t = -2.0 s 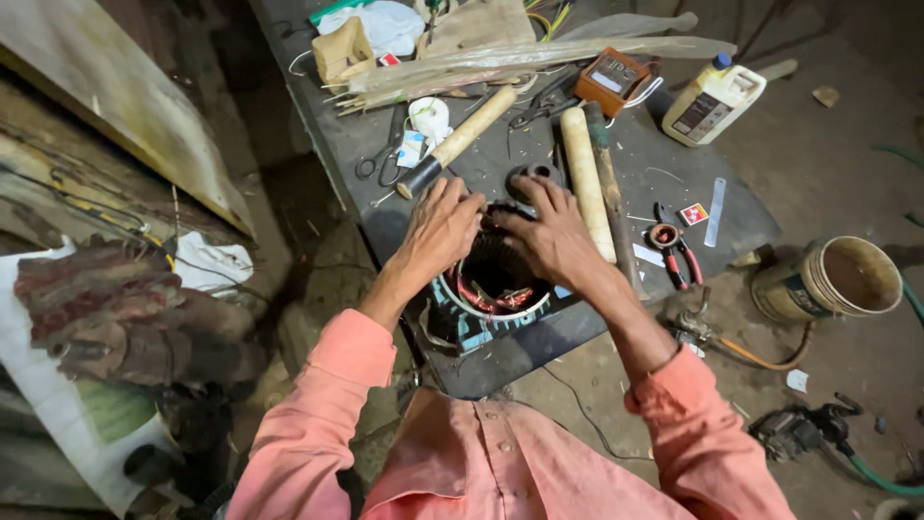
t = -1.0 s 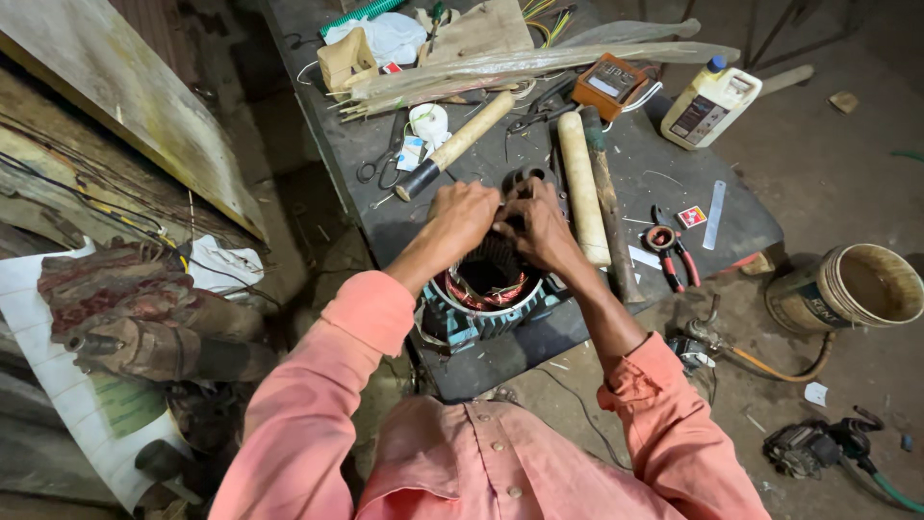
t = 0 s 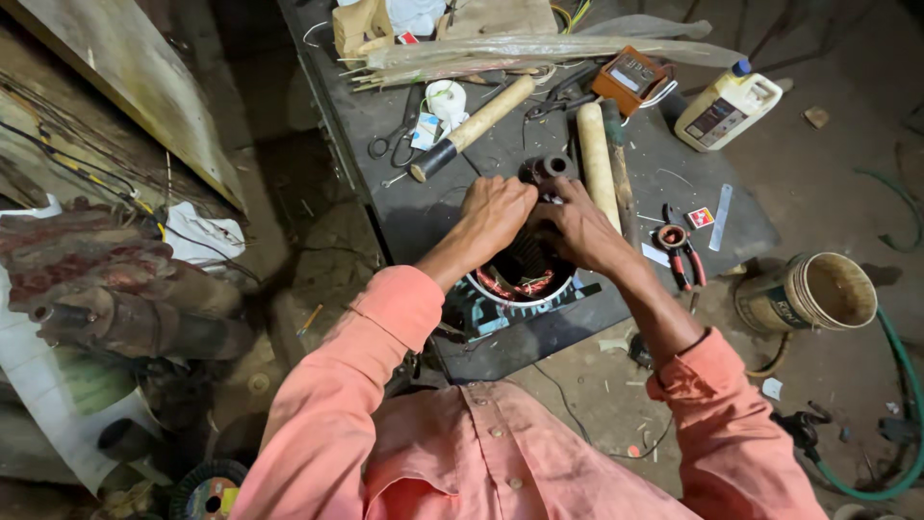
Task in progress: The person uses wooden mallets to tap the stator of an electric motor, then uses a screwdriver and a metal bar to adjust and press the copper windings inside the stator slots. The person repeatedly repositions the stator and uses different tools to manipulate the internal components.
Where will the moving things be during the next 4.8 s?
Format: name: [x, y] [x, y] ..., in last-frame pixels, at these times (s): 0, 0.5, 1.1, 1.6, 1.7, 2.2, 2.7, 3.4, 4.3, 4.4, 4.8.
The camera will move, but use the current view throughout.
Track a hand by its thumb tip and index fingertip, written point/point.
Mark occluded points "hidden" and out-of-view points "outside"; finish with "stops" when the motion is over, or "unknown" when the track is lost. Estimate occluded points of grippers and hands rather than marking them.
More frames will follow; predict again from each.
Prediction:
left hand: [522, 199]/[519, 204] [525, 200]/[521, 205] [536, 210]/[527, 209] [463, 208]/[461, 175] [463, 219]/[448, 185] [459, 240]/[458, 210] [490, 190]/[514, 192] [512, 206]/[519, 202] [522, 195]/[510, 197] stops
right hand: [546, 238]/[529, 217] [530, 231]/[535, 211] [538, 224]/[539, 205] [581, 181]/[567, 179] [580, 186]/[549, 183] [584, 195]/[541, 208] [614, 266]/[582, 247] [549, 234]/[538, 213] [550, 229]/[540, 225] stops

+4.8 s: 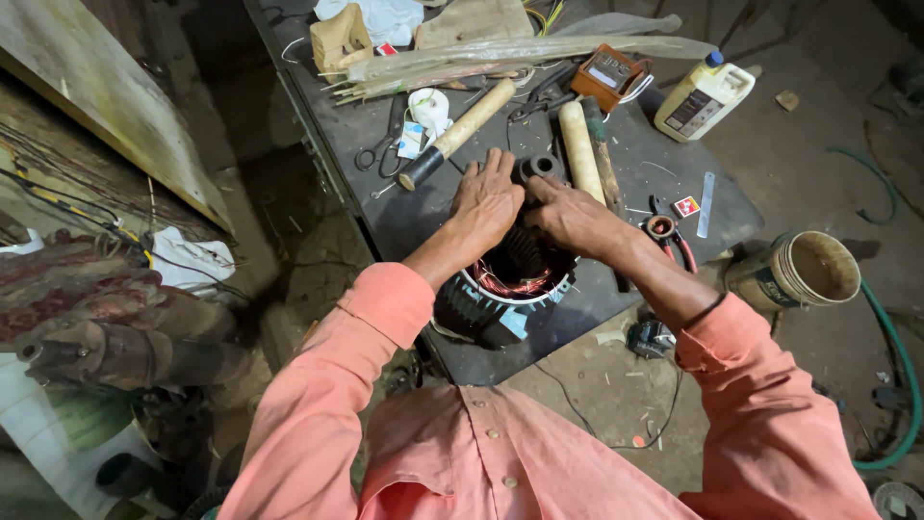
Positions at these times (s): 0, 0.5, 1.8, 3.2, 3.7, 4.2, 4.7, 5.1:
left hand: [511, 201]/[504, 201] [507, 212]/[504, 206] [503, 200]/[500, 204] [493, 194]/[505, 193] [431, 222]/[435, 203] [439, 221]/[456, 216] [490, 177]/[489, 176] [502, 202]/[507, 202]
right hand: [541, 232]/[536, 229] [545, 237]/[532, 230] [535, 222]/[533, 207] [529, 218]/[533, 210] [580, 182]/[533, 194] [596, 194]/[546, 206] [608, 262]/[582, 254] [546, 230]/[553, 215]

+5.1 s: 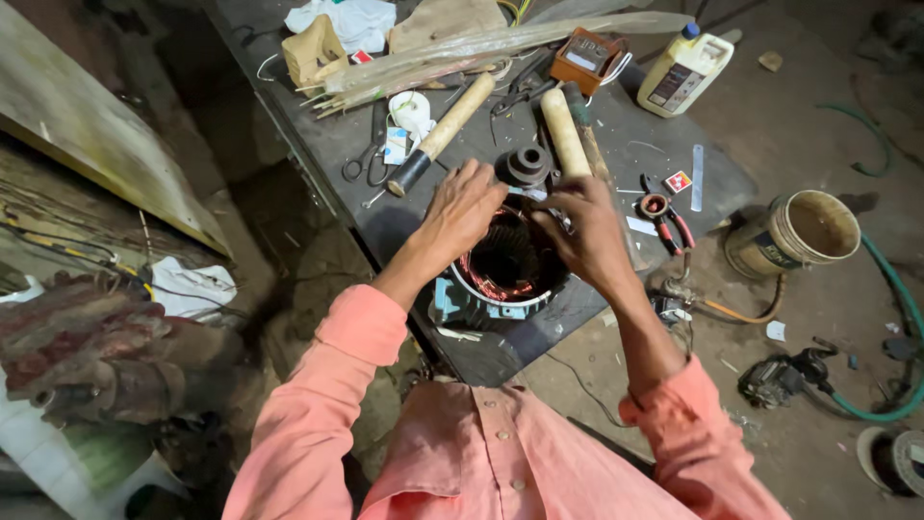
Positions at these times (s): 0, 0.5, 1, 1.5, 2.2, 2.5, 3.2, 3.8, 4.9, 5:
left hand: [492, 198]/[497, 198] [504, 201]/[495, 196] [488, 207]/[484, 212] [484, 209]/[485, 210] [491, 209]/[491, 208] [494, 207]/[495, 204] [489, 212]/[493, 207] [491, 206]/[493, 205] [491, 193]/[488, 199] [490, 194]/[486, 199]
right hand: [539, 222]/[544, 206] [516, 215]/[514, 195] [510, 220]/[515, 204] [513, 218]/[515, 204] [525, 223]/[511, 216] [520, 221]/[511, 209] [521, 223]/[522, 219] [527, 224]/[515, 221] [526, 229]/[516, 219] [532, 233]/[515, 220]

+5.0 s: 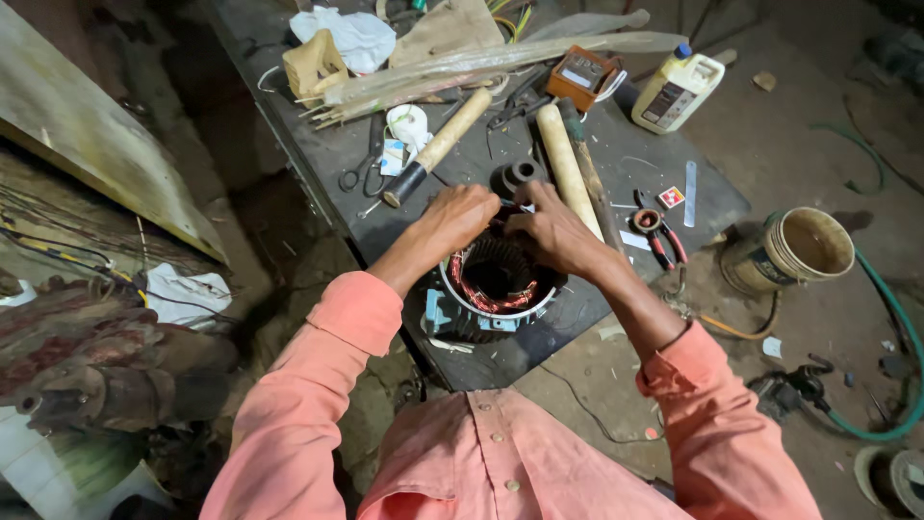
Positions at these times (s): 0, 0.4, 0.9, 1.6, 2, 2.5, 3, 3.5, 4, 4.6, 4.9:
left hand: [485, 206]/[480, 212] [484, 204]/[487, 208] [482, 208]/[482, 213] [477, 213]/[484, 198] [444, 284]/[430, 256] [442, 280]/[433, 256] [450, 223]/[462, 220] [481, 225]/[483, 210] [493, 222]/[490, 219] stops
right hand: [526, 246]/[509, 233] [514, 237]/[508, 233] [515, 243]/[509, 236] [537, 208]/[533, 199] [559, 191]/[512, 208] [550, 193]/[520, 205] [587, 252]/[555, 254] [608, 248]/[615, 250] [511, 238]/[508, 225] [508, 237]/[509, 225] [525, 245]/[505, 241]

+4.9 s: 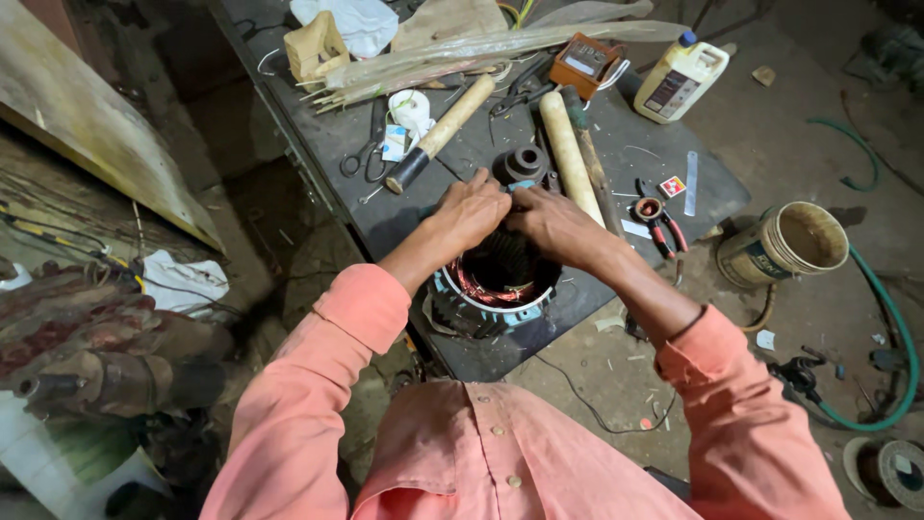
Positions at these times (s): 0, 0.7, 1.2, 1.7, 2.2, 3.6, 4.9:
left hand: [495, 212]/[496, 209] [493, 212]/[493, 213] [493, 214]/[495, 213] [495, 222]/[493, 220] [479, 221]/[502, 185] [495, 215]/[497, 208] [494, 221]/[492, 223]
right hand: [527, 231]/[508, 226] [524, 237]/[521, 232] [515, 246]/[512, 231] [508, 232]/[507, 214] [521, 212]/[527, 194] [510, 229]/[514, 216] [522, 230]/[524, 226]

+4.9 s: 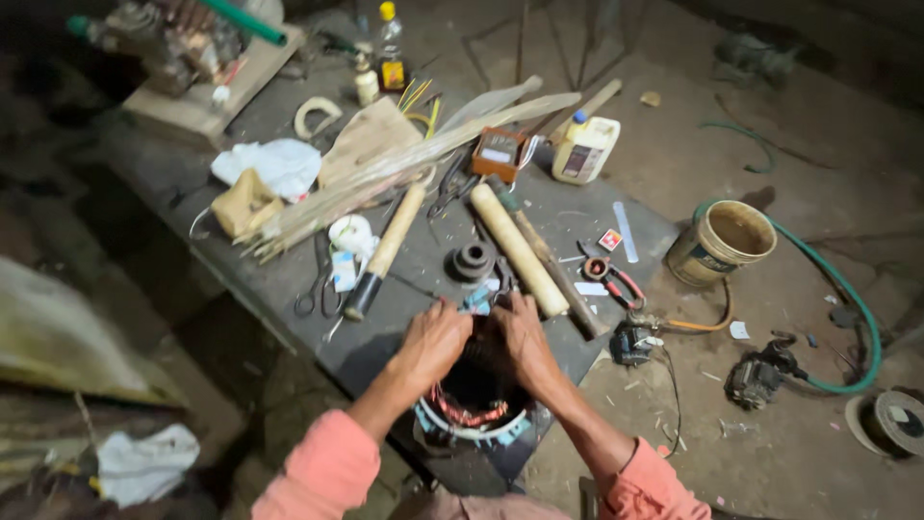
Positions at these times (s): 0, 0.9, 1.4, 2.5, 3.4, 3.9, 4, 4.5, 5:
blue motor stator with copper windings: [475, 389] [475, 378] [479, 381] [452, 389] stops
left hand: [459, 325]/[458, 326] [379, 356]/[388, 327] [393, 309]/[424, 321] [429, 328]/[423, 323] [427, 326]/[425, 324] [448, 347]/[425, 298] [464, 372]/[440, 319] [486, 389]/[474, 335] [453, 383]/[449, 342]
right hand: [488, 330]/[489, 325] [526, 292]/[499, 309] [543, 305]/[505, 317] [464, 338]/[455, 325] [457, 337]/[451, 331] [490, 299]/[488, 289] [505, 304]/[501, 293] [572, 320]/[567, 314] [575, 349]/[569, 344]

